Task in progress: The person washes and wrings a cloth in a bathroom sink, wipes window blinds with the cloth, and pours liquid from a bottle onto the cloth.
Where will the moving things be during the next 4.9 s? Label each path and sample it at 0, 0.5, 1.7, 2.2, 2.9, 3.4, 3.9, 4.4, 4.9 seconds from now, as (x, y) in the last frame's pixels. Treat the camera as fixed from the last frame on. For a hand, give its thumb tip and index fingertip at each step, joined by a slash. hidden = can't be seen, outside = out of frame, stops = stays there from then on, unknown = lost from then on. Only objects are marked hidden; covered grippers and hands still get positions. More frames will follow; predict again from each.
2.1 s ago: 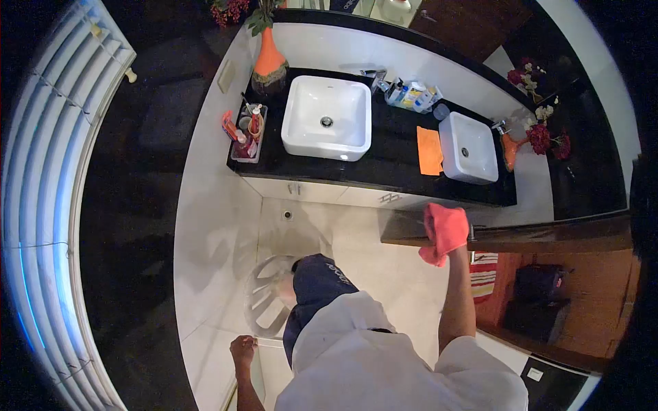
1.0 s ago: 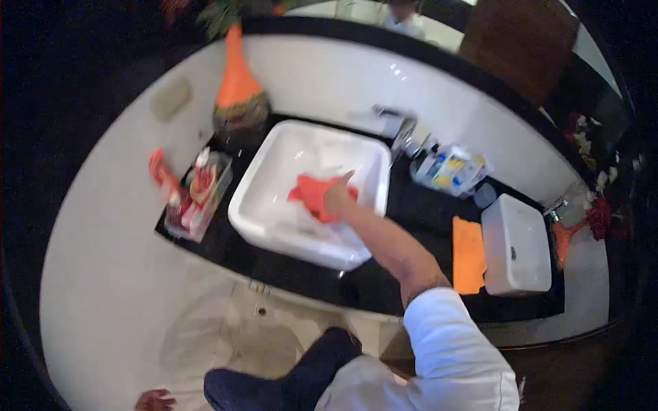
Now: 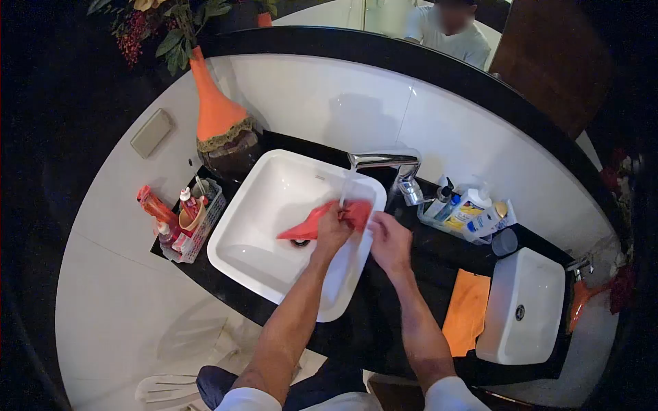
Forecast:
coral red cloth: (324, 222) (330, 220) (344, 216) (334, 220) (328, 225) (342, 215) (267, 208) (316, 206) (332, 203)
left hand: (346, 222)/(344, 218) (311, 225)/(308, 226) (353, 202)/(348, 195) (336, 218)/(331, 214) (308, 215)/(310, 221) (327, 203)/(328, 211) (259, 245)/(265, 245) (260, 242)/(266, 242) (319, 197)/(325, 204)
right hand: (375, 223)/(376, 215) (334, 218)/(336, 215) (351, 195)/(347, 192) (321, 205)/(324, 206) (327, 211)/(329, 214) (339, 197)/(337, 189) (269, 225)/(267, 208) (320, 226)/(317, 208) (338, 195)/(333, 203)

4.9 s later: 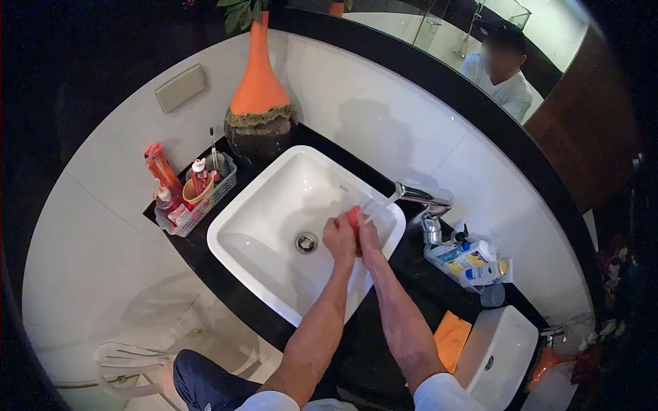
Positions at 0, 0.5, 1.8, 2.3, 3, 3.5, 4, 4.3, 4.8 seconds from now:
coral red cloth: (355, 221) (358, 220) (371, 225) (365, 211) (360, 216) (355, 216) (351, 217) (355, 228) (358, 228)
left hand: (344, 211)/(345, 218) (348, 213)/(348, 225) (359, 211)/(350, 209) (369, 207)/(367, 206) (367, 207)/(358, 212) (364, 210)/(347, 204) (356, 206)/(341, 218) (359, 209)/(352, 224) (355, 207)/(353, 220)
right hand: (360, 213)/(351, 218) (355, 214)/(356, 221) (353, 204)/(345, 204) (355, 201)/(344, 201) (356, 200)/(344, 201) (360, 201)/(347, 203) (368, 211)/(353, 212) (350, 214)/(348, 220) (367, 207)/(357, 210)

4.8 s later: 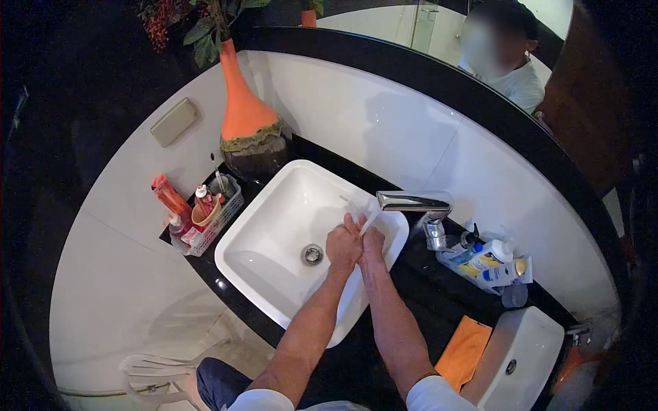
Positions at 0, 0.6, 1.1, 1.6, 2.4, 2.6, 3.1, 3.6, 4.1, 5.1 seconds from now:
coral red cloth: (359, 238) (358, 234) (362, 231) (310, 253) (360, 226) (359, 231) (352, 240) (347, 249) (329, 262) (324, 256)
left hand: (352, 217)/(353, 230) (359, 221)/(354, 230) (355, 211)/(351, 224) (313, 259)/(300, 245) (351, 212)/(344, 227) (361, 219)/(347, 230) (347, 219)/(342, 241) (341, 229)/(335, 250) (310, 244)/(302, 245) (323, 274)/(313, 254)
right hand: (367, 215)/(358, 219) (369, 213)/(359, 219) (380, 209)/(365, 221) (368, 216)/(347, 226) (360, 213)/(352, 215) (363, 215)/(353, 219) (342, 224)/(343, 235) (328, 245)/(337, 249) (328, 235)/(327, 242) (322, 247)/(315, 243)

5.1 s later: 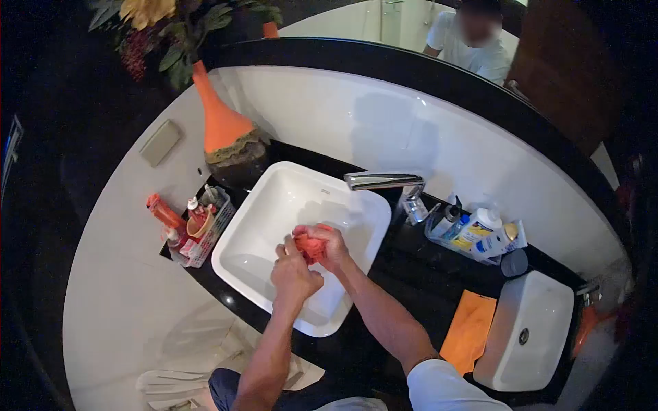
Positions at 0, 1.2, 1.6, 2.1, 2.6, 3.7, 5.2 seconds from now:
coral red cloth: (311, 246) hidden (302, 235) (295, 221) (293, 241) (240, 273) (226, 313)
left hand: (310, 261)/(298, 244) (298, 248)/(298, 221) (302, 239)/(294, 227) (298, 236)/(287, 217) (293, 240)/(287, 233) (209, 254)/(213, 253) (212, 337)/(213, 319)
right hand: (307, 237)/(300, 234) (297, 256)/(293, 247) (303, 243)/(306, 232) (300, 235)/(305, 222) (304, 211)/(292, 225) (248, 283)/(241, 272) (239, 295)/(233, 276)

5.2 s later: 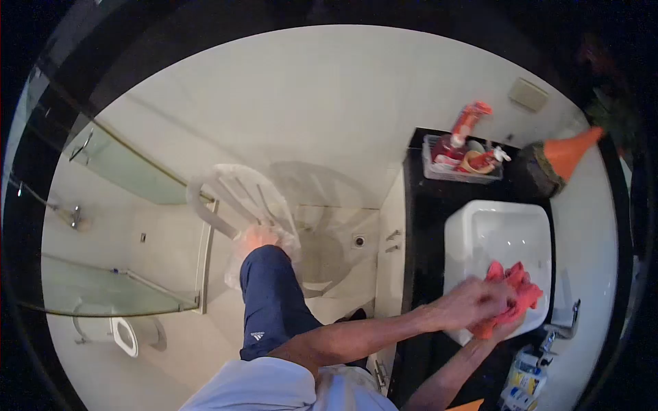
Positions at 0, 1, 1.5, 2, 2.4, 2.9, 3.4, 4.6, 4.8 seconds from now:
coral red cloth: (509, 296) (224, 96) (238, 66) (124, 151) (246, 233) (225, 202) hidden hidden hidden
left hand: (499, 307)/(508, 294) (215, 118)/(224, 93) (117, 72)/(128, 73) (140, 100)/(159, 132) (189, 202)/(205, 197) (174, 184)/(184, 181) (77, 79)/(83, 81) unknown
right hand: (529, 299)/(520, 272) (229, 81)/(250, 89) (245, 34)/(284, 51) (91, 125)/(138, 80) (270, 255)/(272, 227) (306, 180)/(285, 189) (126, 40)/(152, 33) unknown

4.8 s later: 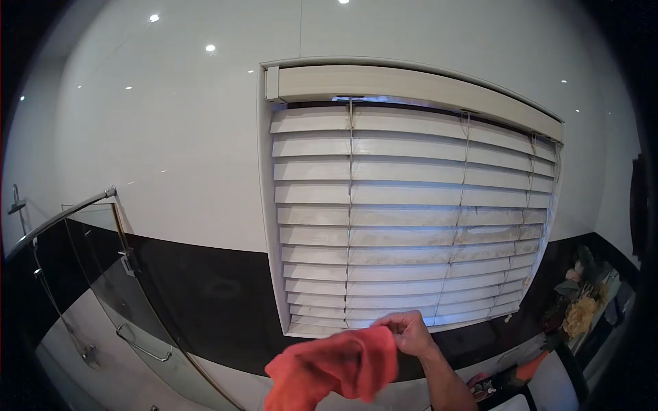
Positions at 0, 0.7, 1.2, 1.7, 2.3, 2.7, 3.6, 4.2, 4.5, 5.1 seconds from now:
coral red cloth: (331, 368) (318, 266) (311, 249) (312, 254) (356, 278) (369, 249) (396, 249) (423, 240) (408, 245) (437, 303)
left hand: (334, 351)/(345, 342) (338, 263)/(323, 240) (334, 249)/(319, 224) (342, 246)/(328, 220) (382, 274)/(371, 244) (397, 245)/(387, 216) (421, 245)/(416, 216) (442, 237)/(440, 210) (421, 238)/(419, 211) (446, 292)/(448, 269)
right hand: (378, 333)/(372, 324) (399, 205)/(380, 204) (401, 203)/(381, 202) (398, 204)/(379, 202) (454, 217)/(434, 214) (456, 211)/(435, 204) (450, 216)/(434, 220) (492, 211)/(476, 208) (495, 212)/(480, 209) (500, 245)/(487, 250)

